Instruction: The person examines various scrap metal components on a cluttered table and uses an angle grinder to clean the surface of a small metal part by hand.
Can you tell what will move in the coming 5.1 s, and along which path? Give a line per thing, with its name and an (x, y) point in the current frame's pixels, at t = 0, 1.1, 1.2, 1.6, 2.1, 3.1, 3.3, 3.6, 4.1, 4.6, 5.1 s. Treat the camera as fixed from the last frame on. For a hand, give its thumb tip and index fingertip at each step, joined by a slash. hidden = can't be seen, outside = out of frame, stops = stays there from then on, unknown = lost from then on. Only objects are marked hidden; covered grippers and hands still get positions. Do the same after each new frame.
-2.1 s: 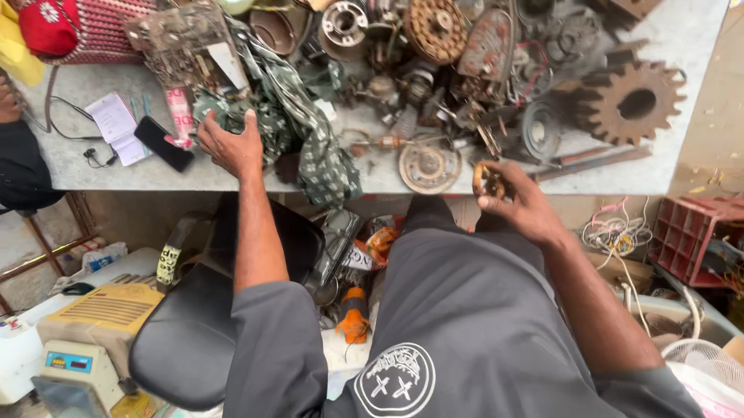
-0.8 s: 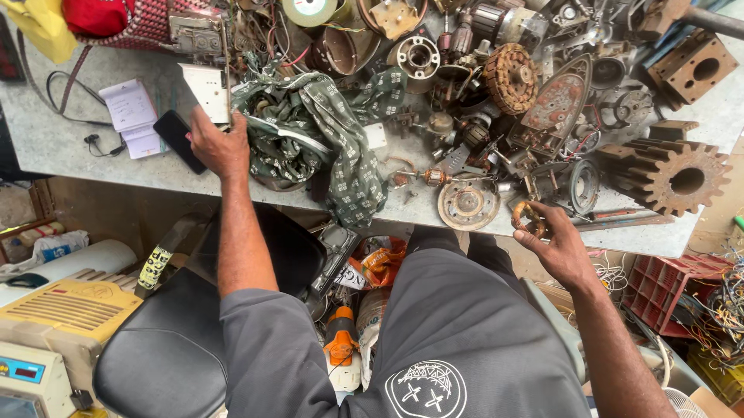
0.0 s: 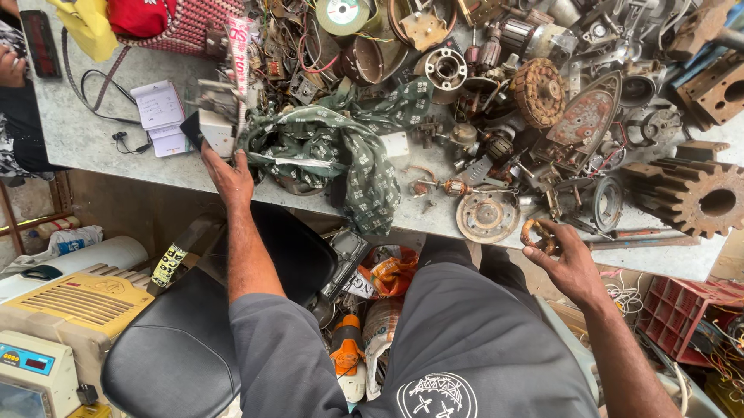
small copper-wound stator: (539, 237) (546, 232) (549, 234) (545, 226) (555, 239) (561, 258) (563, 259) (572, 248) (613, 234) (603, 229) (566, 225)
yellow-handled flat blade: hidden hidden (287, 88) (292, 90) (285, 80) (266, 57) (254, 62) (280, 81) (587, 195) (643, 223) (625, 253)
metal chassis with circuit board: (221, 104) (250, 95) stops
left hand: (240, 152)/(207, 137) (293, 79)/(281, 83) (305, 88)/(294, 89) (302, 90)/(291, 97) (287, 85)/(286, 98) (268, 60)/(242, 14) (264, 80)/(249, 29) (273, 100)/(261, 51) (570, 217)/(561, 180) (624, 242)/(612, 214) (564, 202)/(574, 208)
right hand: (523, 251)/(540, 223) (529, 246)/(546, 217) (533, 246)/(549, 220) (530, 239)/(546, 213) (540, 250)/(556, 228) (547, 268)/(565, 243) (550, 269)/(565, 243) (559, 260)/(574, 231) (598, 254)/(603, 215) (636, 234)/(622, 231) (632, 249)/(616, 229)

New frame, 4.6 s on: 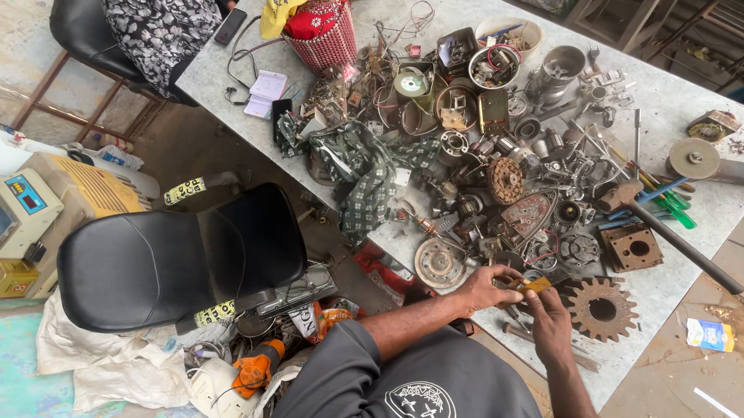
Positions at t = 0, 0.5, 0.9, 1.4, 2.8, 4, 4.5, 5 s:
small copper-wound stator: (509, 284) (487, 277) (484, 260) (512, 263) (517, 266) (521, 248) (522, 257) (546, 303)
yellow-handled flat blade: (536, 286) (510, 286) (529, 286) (529, 292) (547, 246) (534, 240) (532, 246) (569, 335)
left hand: (519, 296)/(520, 279) (490, 256)/(498, 269) (476, 243)/(489, 251) (498, 260)/(508, 267) (511, 266)/(532, 269) (505, 238)/(545, 255) (508, 254)/(537, 260) (559, 283)/(554, 301)
right hand: (529, 293)/(522, 294) (516, 284)/(513, 274) (517, 294)/(518, 290) (522, 306)/(522, 295) (525, 278)/(561, 253) (517, 282)/(549, 253) (515, 296)/(548, 260) (552, 348)/(575, 334)

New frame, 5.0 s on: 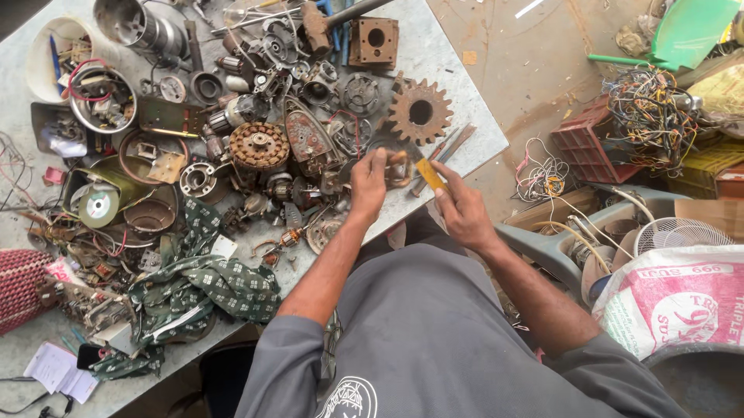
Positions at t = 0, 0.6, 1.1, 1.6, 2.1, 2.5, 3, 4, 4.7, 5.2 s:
small copper-wound stator: (396, 168) (423, 128) (423, 119) (419, 116) (421, 117) (422, 114) (421, 121) (389, 217) (392, 235) (363, 233)
yellow-handled flat blade: (429, 174) (441, 145) (439, 119) (427, 110) (443, 125) (436, 115) (473, 172) (422, 98) (425, 100) (435, 105)
left hand: (380, 149)/(397, 157) (431, 145)/(428, 114) (437, 135)/(416, 102) (426, 133)/(414, 105) (428, 136)/(414, 107) (415, 136)/(415, 105) (426, 143)/(411, 107) (381, 229)/(391, 220) (393, 243)/(370, 230) (344, 231)/(352, 223)
right hand: (436, 193)/(431, 164) (444, 159)/(436, 152) (447, 142)/(453, 107) (435, 144)/(440, 104) (451, 152)/(456, 119) (447, 151)/(446, 115) (475, 192)/(483, 162) (441, 135)/(435, 108) (446, 134)/(434, 111) (383, 134)/(370, 115)

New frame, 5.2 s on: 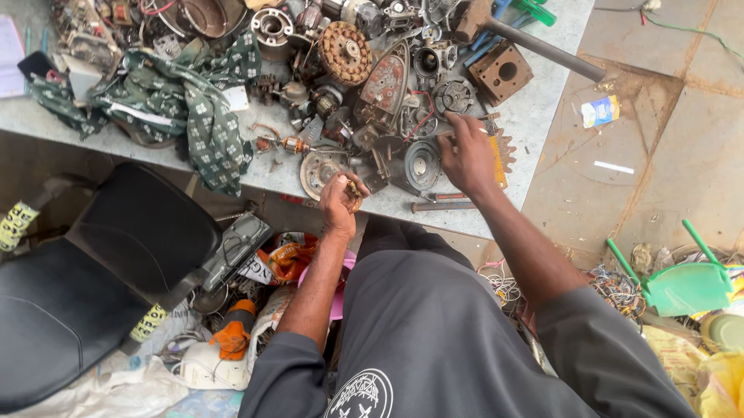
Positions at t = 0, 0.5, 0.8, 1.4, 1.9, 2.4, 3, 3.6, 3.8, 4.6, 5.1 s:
small copper-wound stator: (352, 194) (330, 203) (343, 195) (407, 168) (441, 170) (448, 152) (453, 147) (383, 179) (367, 178) (289, 185) (292, 212)
yellow-handled flat blade: (498, 160) (498, 160) (498, 160) (498, 160) (496, 154) (472, 144) (471, 161) (494, 175) (499, 162) (500, 153) (500, 153)
small coil with red wire: (420, 111) (411, 93) (425, 98) (426, 158) (461, 165) (459, 154) (465, 149) (397, 165) (370, 189) (296, 191) (297, 215)
left hand: (341, 179)/(352, 179) (327, 186)/(338, 191) (347, 180)/(353, 181) (424, 179)/(427, 154) (449, 173)/(456, 162) (459, 157)/(459, 146) (458, 150)/(459, 141) (391, 167)/(402, 163) (368, 170)/(375, 170) (286, 179)/(282, 168) (280, 202)/(284, 194)
right hand: (442, 140)/(449, 117) (406, 96)/(406, 84) (435, 101)/(437, 95) (427, 166)/(425, 161) (500, 168)/(521, 159) (474, 174)/(487, 142) (471, 202)/(479, 165) (488, 195)/(504, 174) (491, 181)/(509, 159) (489, 171)/(503, 149) (493, 174)/(505, 151)

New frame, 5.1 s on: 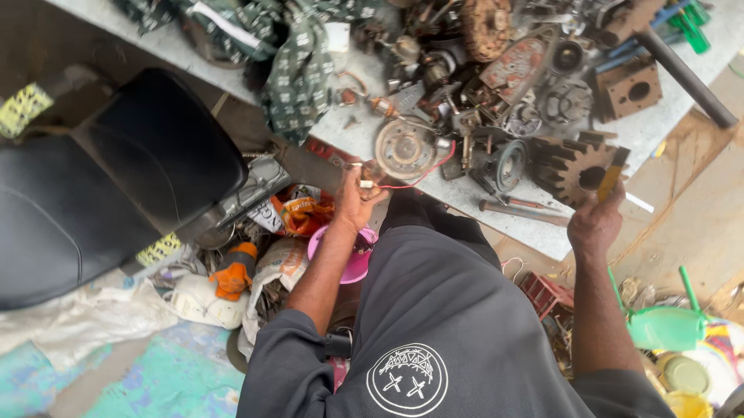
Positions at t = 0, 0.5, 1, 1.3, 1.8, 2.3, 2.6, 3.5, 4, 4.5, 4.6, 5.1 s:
small copper-wound stator: (365, 180) (374, 239) (388, 295) (389, 311) (392, 309) (393, 320) (387, 324) (361, 312) (348, 280) (376, 205) (374, 192) (352, 138)
yellow-handled flat blade: (610, 179) (606, 179) (603, 187) (605, 181) (594, 202) (598, 191) (598, 190) (598, 187) (602, 181) (628, 234) (637, 247) (617, 292)
small coil with red wire: (367, 185) (379, 242) (397, 294) (396, 308) (397, 306) (395, 316) (391, 320) (364, 309) (355, 280) (382, 209) (379, 194) (359, 144)
left hand: (357, 167)/(359, 159) (369, 238)/(359, 227) (383, 296)/(376, 289) (384, 308)/(375, 305) (380, 311)/(376, 306) (376, 324)/(379, 320) (373, 327)/(368, 323) (341, 316)/(348, 313) (331, 281)/(340, 277) (366, 201)/(365, 193) (365, 182)/(362, 176) (351, 121)/(339, 113)
right hand: (591, 197)/(615, 177) (594, 185)/(614, 168) (594, 188)/(603, 167) (589, 184)/(606, 162) (574, 191)/(581, 196) (579, 192)/(596, 167) (582, 191)/(601, 167) (579, 187)/(603, 165) (587, 188)/(606, 168) (603, 239)/(619, 224) (610, 251)/(624, 241) (593, 291)/(601, 286)

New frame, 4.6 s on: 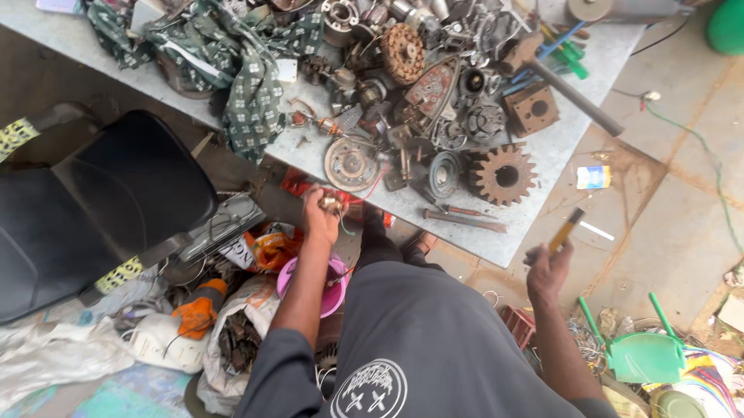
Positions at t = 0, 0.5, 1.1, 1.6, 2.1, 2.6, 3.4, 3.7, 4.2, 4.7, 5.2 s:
small copper-wound stator: (329, 203) (311, 159) (318, 91) (294, 104) (296, 109) stops
yellow-handled flat blade: (561, 235) (553, 285) (530, 264) (522, 266) (516, 278) (503, 258) (522, 253) (544, 310) (563, 299) (568, 268) (548, 170)
small coil with red wire: (334, 206) (318, 164) (322, 100) (295, 113) (294, 117) (290, 124) stops
small copper armature with shaft: (330, 125) (330, 125) (334, 112) stops
left hand: (318, 191)/(316, 186) (308, 141)/(299, 136) (326, 97)/(322, 95) (301, 112)/(297, 89) (305, 132)/(300, 98) (352, 185)/(354, 162) (413, 257)/(410, 238) (444, 296)/(439, 277) (448, 296)/(441, 277) (455, 269)/(447, 253) (422, 277)/(416, 269)
right hand: (543, 245)/(556, 236) (536, 287)/(544, 283) (519, 270)/(528, 265) (511, 274)/(519, 267) (504, 288)/(513, 281) (500, 272)/(499, 272) (535, 274)/(524, 272) (553, 329)/(545, 320) (568, 320)/(565, 310) (575, 289)/(574, 281) (566, 186)/(561, 180)

